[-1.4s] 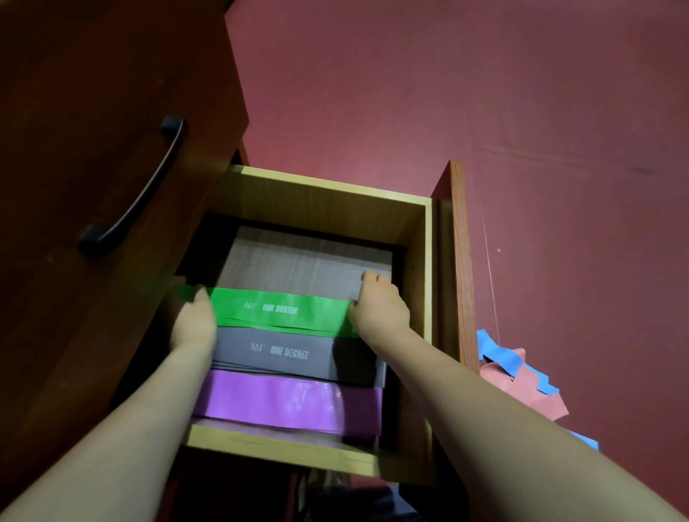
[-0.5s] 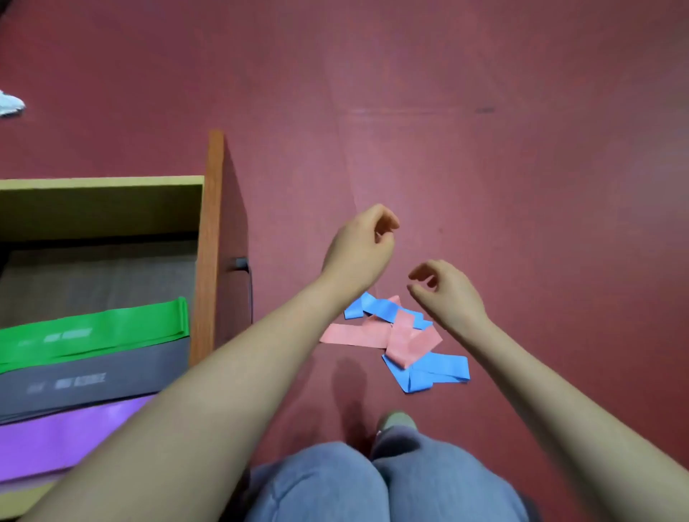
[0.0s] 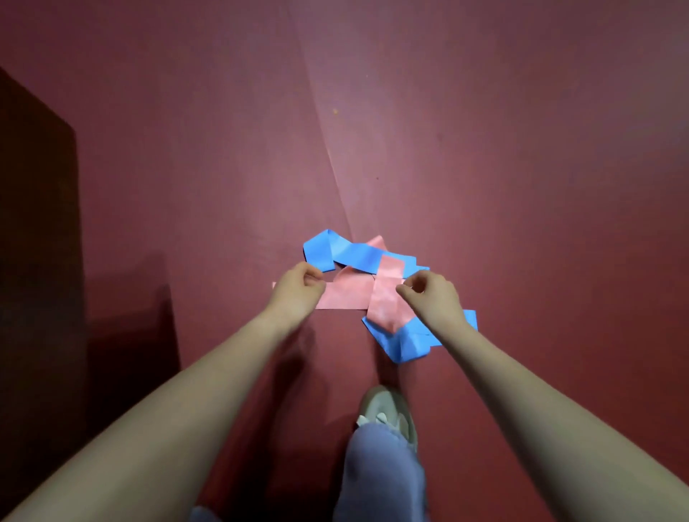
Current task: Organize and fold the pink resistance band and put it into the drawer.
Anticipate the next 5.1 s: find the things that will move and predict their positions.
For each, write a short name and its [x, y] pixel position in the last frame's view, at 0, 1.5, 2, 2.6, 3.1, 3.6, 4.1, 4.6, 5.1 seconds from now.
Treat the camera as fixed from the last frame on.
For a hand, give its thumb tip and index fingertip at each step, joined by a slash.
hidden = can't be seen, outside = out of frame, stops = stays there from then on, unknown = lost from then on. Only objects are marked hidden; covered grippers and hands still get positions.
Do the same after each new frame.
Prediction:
pink resistance bands: [368, 293] [293, 310] [289, 323] [296, 285] [297, 296] [296, 286] [300, 289] [309, 294] [324, 295]
left hand: [320, 281]/[324, 275] [292, 289]/[307, 285] [283, 296]/[301, 296] [286, 274]/[301, 273] [273, 252]/[307, 266] [265, 251]/[290, 249] [275, 252]/[301, 251] [296, 264]/[318, 264] [319, 269]/[342, 272]
right hand: [400, 287]/[402, 291] [309, 287]/[302, 284] [301, 311]/[307, 311] [298, 266]/[288, 261] [285, 279]/[298, 277] [303, 294]/[327, 307] [328, 308]/[327, 289] [402, 281]/[401, 285] [356, 250]/[359, 252]

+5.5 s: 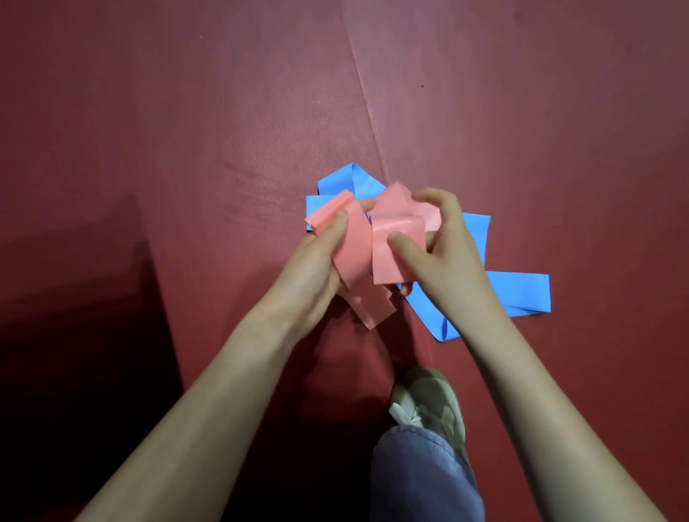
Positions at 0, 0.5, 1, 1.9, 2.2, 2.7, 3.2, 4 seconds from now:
pink resistance bands: [364, 256] [337, 251] [346, 241] [349, 245] [369, 177] hidden hidden hidden
left hand: [346, 208]/[378, 204] [308, 202]/[342, 200] [327, 194]/[364, 199] [343, 191]/[380, 191] [370, 82]/[433, 94] unknown
right hand: [394, 234]/[398, 199] [409, 253]/[372, 218] [349, 233]/[353, 246] [336, 221]/[331, 232] [374, 244]/[368, 243] [484, 157]/outside unknown

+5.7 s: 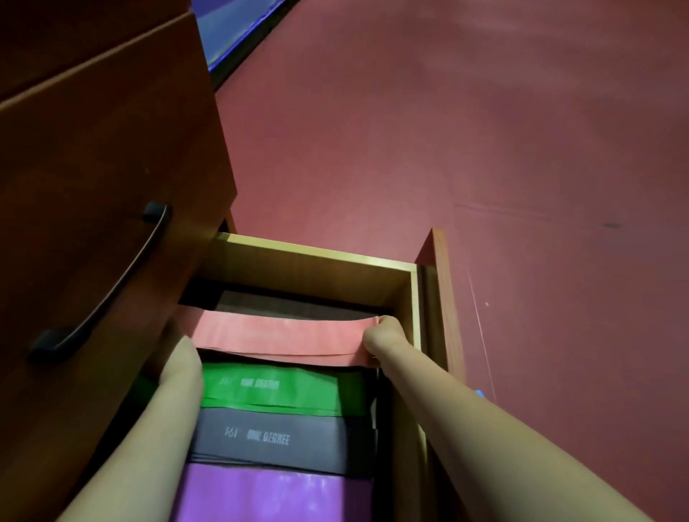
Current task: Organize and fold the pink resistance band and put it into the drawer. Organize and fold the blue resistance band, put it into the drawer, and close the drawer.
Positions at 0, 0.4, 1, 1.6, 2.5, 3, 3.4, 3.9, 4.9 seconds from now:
pink resistance bands: [280, 337] [271, 345] [277, 347] [299, 348] hidden hidden hidden hidden hidden
blue resistance bands: [474, 413] [474, 413] [474, 413] [474, 413] [474, 413] [479, 412] [485, 416] [493, 426] [489, 444]
right hand: [370, 331]/[368, 322] [358, 341]/[355, 332] [351, 340]/[366, 309] [493, 295]/[488, 280] [489, 404]/[483, 395] [492, 456]/[487, 440] [494, 437]/[492, 428] [491, 424]/[493, 415] [516, 486]/[518, 471]

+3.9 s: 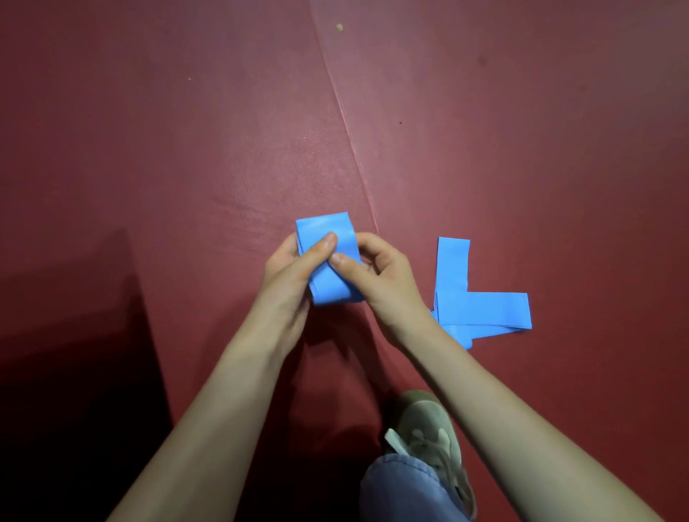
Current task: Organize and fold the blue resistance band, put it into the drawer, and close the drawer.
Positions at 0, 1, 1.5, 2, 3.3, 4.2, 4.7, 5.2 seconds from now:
blue resistance bands: [331, 264] [329, 295] [327, 297] [340, 291] [304, 278] [328, 284] [396, 251] hidden
left hand: [346, 240]/[346, 230] [325, 242]/[349, 250] [324, 249]/[346, 254] [322, 243]/[360, 250] [295, 211]/[320, 217] [329, 238]/[350, 244] [369, 156]/[402, 172] unknown
right hand: [330, 261]/[326, 246] [405, 306]/[409, 284] [389, 300]/[387, 300] [353, 249]/[362, 251] [321, 331]/[316, 304] [396, 298]/[403, 300] [429, 229]/[468, 229] unknown

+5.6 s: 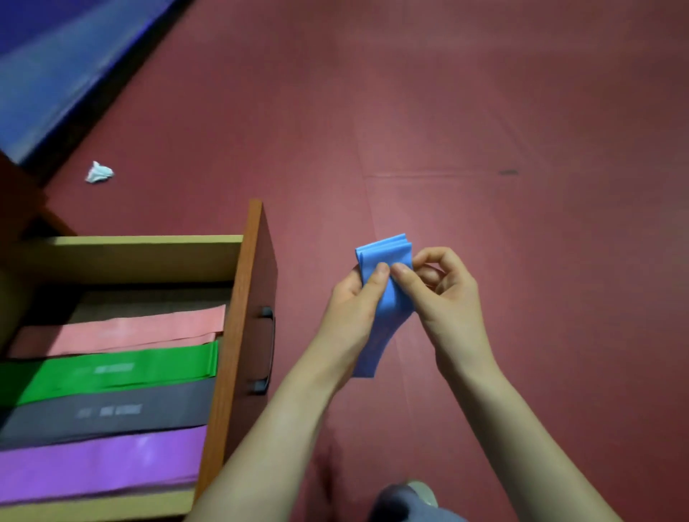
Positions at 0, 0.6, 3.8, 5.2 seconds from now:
blue resistance bands: [385, 301] [226, 360] [137, 301] [48, 304]
left hand: [387, 262]/[406, 260] [218, 138]/[297, 150] [56, 293]/[50, 282] [144, 262]/[139, 250]
right hand: [391, 265]/[412, 268] [282, 356]/[266, 333] [215, 286]/[240, 283] [205, 338]/[211, 325]

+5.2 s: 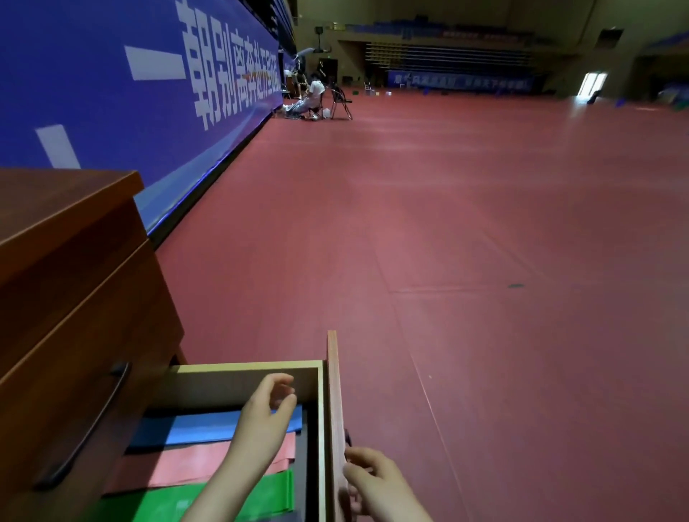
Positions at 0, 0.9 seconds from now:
wooden drawer with black handle: [231, 447] [184, 518]
left hand: [293, 393]/[299, 384] [287, 441]/[276, 377]
right hand: [341, 464]/[336, 451] [286, 491]/[259, 470]

